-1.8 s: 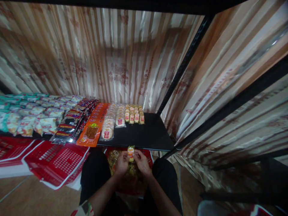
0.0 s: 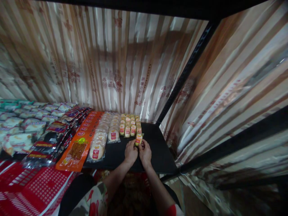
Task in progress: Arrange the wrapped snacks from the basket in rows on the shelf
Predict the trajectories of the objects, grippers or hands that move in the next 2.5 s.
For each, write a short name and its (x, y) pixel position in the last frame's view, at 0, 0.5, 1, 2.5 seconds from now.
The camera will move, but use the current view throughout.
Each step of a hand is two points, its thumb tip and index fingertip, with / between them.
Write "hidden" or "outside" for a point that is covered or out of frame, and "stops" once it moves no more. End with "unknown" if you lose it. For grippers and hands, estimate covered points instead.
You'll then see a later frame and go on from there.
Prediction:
small yellow wrapped snack with red label: (139, 140) (140, 135) (140, 134) (138, 136)
left hand: (134, 148)/(137, 141) (136, 145)/(138, 137) (137, 145)/(138, 137) (131, 174)/(135, 174)
right hand: (141, 144)/(141, 140) (142, 139)/(142, 136) (142, 139)/(141, 135) (136, 174)/(132, 167)

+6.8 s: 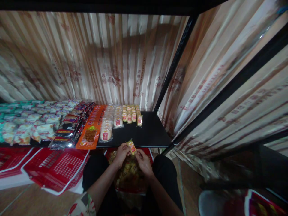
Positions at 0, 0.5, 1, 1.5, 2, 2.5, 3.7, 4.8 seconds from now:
small yellow wrapped snack with red label: (131, 147) (134, 136) (134, 128) (134, 124) (135, 122) stops
left hand: (131, 147)/(130, 147) (134, 137)/(134, 135) (133, 130)/(133, 127) (133, 125)/(132, 122) (134, 123)/(133, 119) (133, 121)/(133, 119) (134, 122)/(133, 122) (130, 137)/(133, 136)
right hand: (136, 152)/(134, 152) (138, 141)/(136, 139) (137, 132)/(136, 131) (137, 129)/(136, 126) (142, 125)/(145, 121) (141, 124)/(143, 119) (141, 124)/(142, 119) (136, 140)/(135, 133)

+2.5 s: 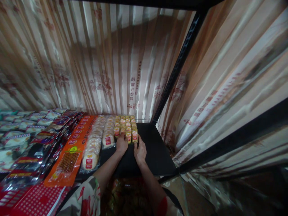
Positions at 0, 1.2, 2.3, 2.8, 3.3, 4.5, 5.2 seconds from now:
left hand: (127, 138)/(127, 134) (127, 139)/(127, 139) (122, 163)/(126, 161) (106, 195)/(111, 189) (102, 200)/(105, 188) (113, 212)/(118, 197) outside/(121, 200)
right hand: (137, 142)/(138, 135) (136, 143)/(138, 135) (129, 168)/(129, 158) (116, 196)/(113, 187) (111, 202)/(109, 192) (126, 189)/(125, 189) (130, 191)/(128, 190)

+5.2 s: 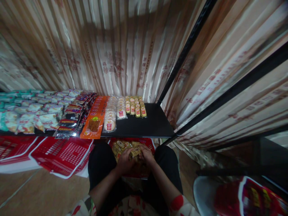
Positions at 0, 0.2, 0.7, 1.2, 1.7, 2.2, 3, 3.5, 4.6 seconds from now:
small yellow wrapped snack with red label: (136, 152) (136, 152) (134, 150) (135, 148) (135, 135) (134, 126) (132, 117) (133, 114) (134, 113)
left hand: (133, 159)/(135, 149) (132, 158)/(134, 149) (131, 150)/(132, 152) (133, 152)/(132, 149) (133, 140)/(133, 136) (132, 129)/(132, 127) (132, 120)/(132, 119) (132, 115)/(132, 116) (133, 115)/(132, 112)
right hand: (140, 146)/(138, 146) (140, 146)/(139, 147) (140, 142)/(140, 149) (139, 142)/(138, 141) (135, 138)/(134, 137) (135, 128)/(134, 125) (137, 123)/(134, 119) (139, 121)/(139, 114) (138, 122)/(137, 114)

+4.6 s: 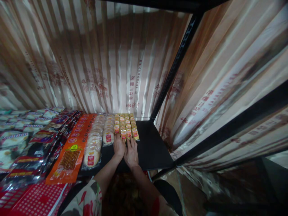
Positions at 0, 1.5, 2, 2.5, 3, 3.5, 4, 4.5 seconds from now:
left hand: (122, 139)/(121, 135) outside/(126, 204) outside/(124, 201) outside/(121, 195) (117, 212)/(119, 194) (124, 211)/(125, 192) (130, 210)/(130, 195) (126, 206)/(129, 200)
right hand: (128, 149)/(127, 138) (141, 196)/(140, 185) (138, 196)/(140, 187) (128, 198)/(131, 181) (119, 202)/(122, 185) (132, 199)/(130, 186) (134, 197)/(135, 184) (133, 197)/(134, 185)

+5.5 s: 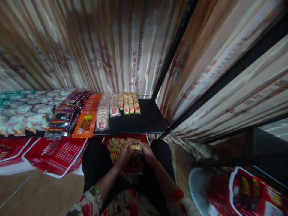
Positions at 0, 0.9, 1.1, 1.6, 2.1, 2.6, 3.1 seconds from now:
small yellow wrapped snack with red label: (135, 147) (135, 138) (136, 135) (137, 130) (139, 125) (145, 121) (143, 118)
left hand: (132, 150)/(132, 144) (135, 141)/(133, 141) (136, 138)/(135, 138) (135, 135)/(135, 133) (137, 129)/(137, 128) (141, 125)/(143, 124) (140, 122)/(142, 121)
right hand: (138, 141)/(136, 143) (136, 139)/(135, 137) (136, 138)/(135, 135) (137, 133)/(136, 130) (140, 128)/(139, 123) (145, 123)/(146, 120) (144, 121)/(144, 116)

